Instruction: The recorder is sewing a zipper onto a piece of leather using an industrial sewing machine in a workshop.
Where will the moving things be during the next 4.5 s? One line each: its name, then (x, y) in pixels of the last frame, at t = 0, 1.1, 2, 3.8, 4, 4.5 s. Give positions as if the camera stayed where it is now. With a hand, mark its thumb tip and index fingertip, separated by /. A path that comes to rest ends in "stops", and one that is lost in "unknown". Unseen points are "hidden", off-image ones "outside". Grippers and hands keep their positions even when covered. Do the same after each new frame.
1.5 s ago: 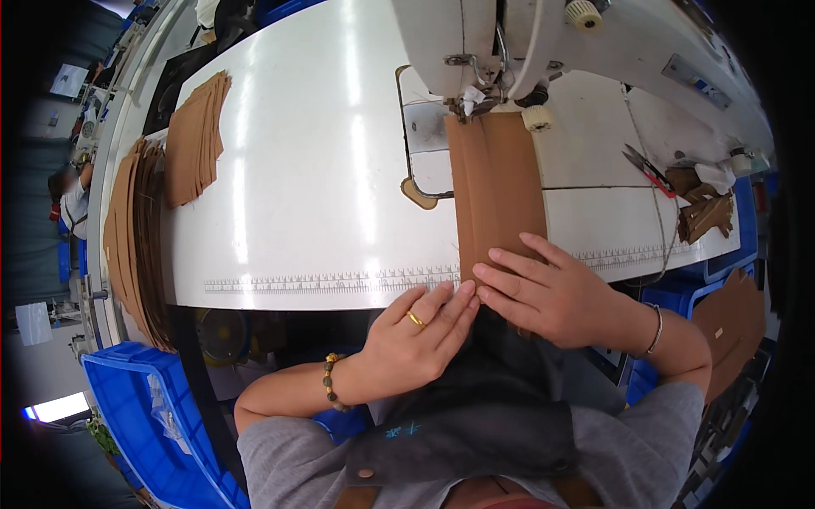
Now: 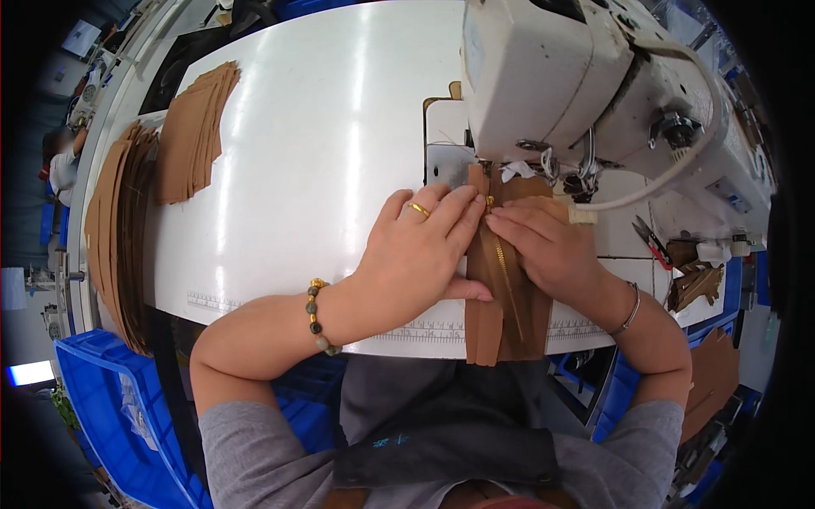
brown lining piece with gold zipper: (507, 265) (508, 267) (509, 269) (512, 273) (518, 275) (521, 254)
left hand: (479, 289)/(474, 213) (464, 292)/(478, 215) (463, 292)/(475, 218) (480, 276)/(485, 194) (485, 286)/(504, 221) (468, 321)/(494, 283)
right hand: (512, 238)/(493, 216) (505, 255)/(495, 232) (504, 241)/(494, 216) (518, 242)/(507, 198) (523, 250)/(515, 210) (493, 359)/(487, 348)

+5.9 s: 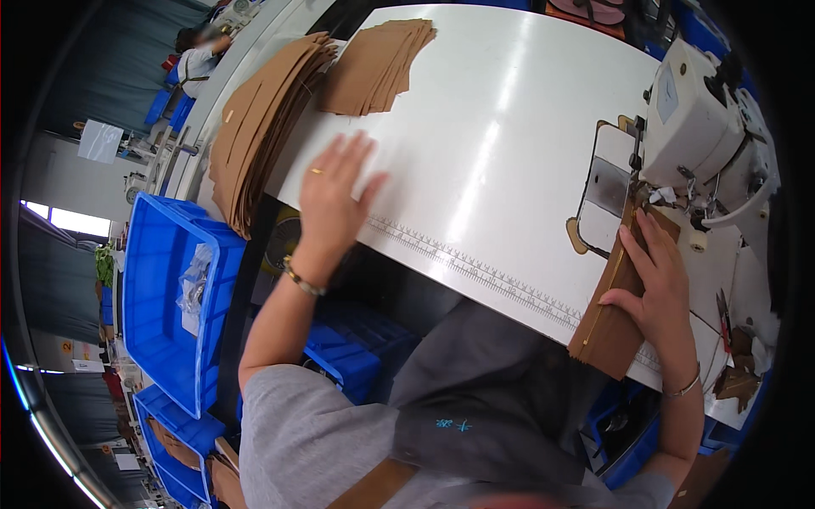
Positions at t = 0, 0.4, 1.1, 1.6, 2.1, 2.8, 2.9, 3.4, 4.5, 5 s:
brown lining piece with gold zipper: (621, 290) (621, 287) (615, 289) (612, 356) (585, 323) (581, 320) (583, 317) (590, 291) (602, 279) (604, 276)
brown leather panel with zipper slot: (252, 112) (250, 103) (538, 246) (565, 312) (565, 309) (565, 299) (566, 294) (568, 270) (578, 270) (578, 265)
left hand: (377, 178)/(367, 147) (240, 135)/(235, 135) (483, 338)/(533, 297) (588, 288)/(621, 252) (593, 264)/(612, 219) (597, 226)/(615, 196) (600, 218)/(615, 187) (606, 178)/(607, 156) (592, 232)/(615, 200) (593, 228)/(617, 206)
right hand: (600, 302)/(626, 228) (600, 300)/(625, 223) (589, 300)/(619, 226) (607, 273)/(618, 223) (591, 298)/(622, 231) (596, 295)/(622, 236) (595, 297)/(622, 236) (617, 279)/(618, 230) (603, 286)/(619, 236) (599, 291)/(619, 232)

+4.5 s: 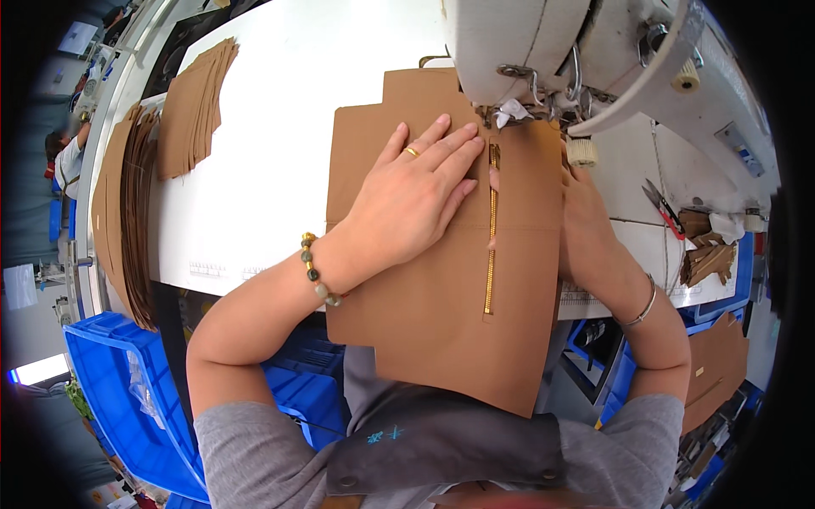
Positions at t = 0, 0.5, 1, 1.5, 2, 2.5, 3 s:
left hand: (460, 184)/(475, 138) (459, 179)/(480, 143) (454, 179)/(479, 146) (455, 177)/(480, 143) (456, 176)/(480, 143) (468, 173)/(478, 145) (479, 190)/(481, 148)
right hand: (497, 235)/(493, 176) (495, 241)/(492, 172) (501, 241)/(493, 169) (501, 243)/(495, 173) (501, 243)/(497, 175) (511, 229)/(499, 177) (540, 174)/(549, 151)

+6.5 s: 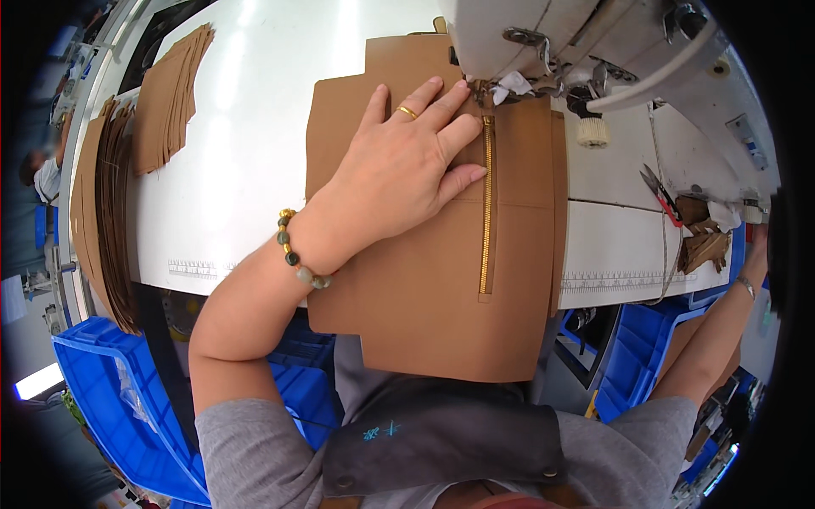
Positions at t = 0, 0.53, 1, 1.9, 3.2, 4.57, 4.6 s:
brown lining piece with gold zipper: (489, 207) (479, 205) (484, 206) (478, 206) (481, 202) (477, 187) (478, 188)
left hand: (476, 168)/(465, 124) (470, 172)/(465, 124) (471, 172)/(467, 122) (463, 176)/(463, 124) (469, 217)/(466, 139) (467, 193)/(461, 117) (466, 193)/(461, 117)

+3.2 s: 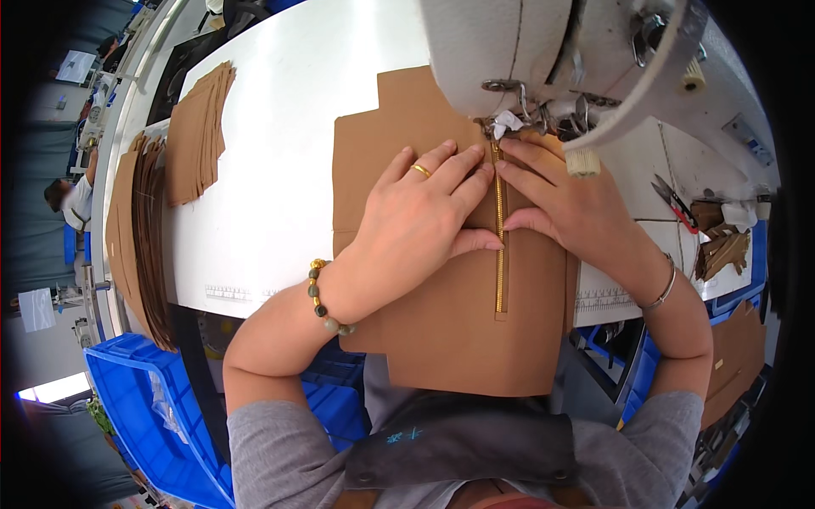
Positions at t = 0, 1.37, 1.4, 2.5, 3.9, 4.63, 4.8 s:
brown lining piece with gold zipper: (500, 227) (497, 213) (497, 213) (526, 258) (500, 208) stops
brown leather panel with zipper slot: (453, 232) (450, 227) (451, 227) (433, 200) (456, 218) stops
left hand: (490, 242)/(484, 166) (487, 218)/(478, 145) (487, 219)/(478, 145) (438, 253)/(424, 277) (498, 370)/(495, 302) (477, 304)/(489, 243) (481, 300)/(488, 211)
right hand: (510, 230)/(508, 169) (506, 201)/(507, 156) (506, 201)/(508, 158) (527, 310)/(534, 298) (528, 346)/(530, 338) (507, 326)/(505, 301) (511, 329)/(505, 302)

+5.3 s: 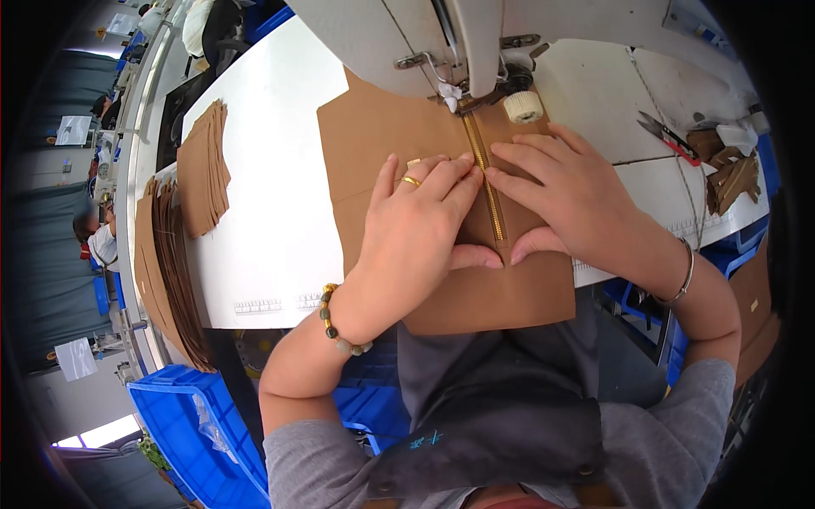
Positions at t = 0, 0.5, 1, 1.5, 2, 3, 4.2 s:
brown lining piece with gold zipper: (488, 178) (477, 157) (481, 157) (475, 147) (472, 129) hidden hidden
brown leather panel with zipper slot: (446, 193) (442, 165) (442, 162) (434, 151) (429, 127) (408, 107) (407, 105)
left hand: (486, 261)/(474, 171) (478, 216)/(458, 133) (481, 213)/(463, 131) (484, 233)/(471, 179) (477, 196)/(468, 150) (478, 176)/(463, 131) (482, 179)/(461, 125)
right hand: (518, 251)/(500, 174) (506, 206)/(492, 141) (506, 207)/(489, 140) (515, 232)/(498, 185) (510, 205)/(489, 154) (501, 167)/(482, 126) (499, 171)/(485, 120)

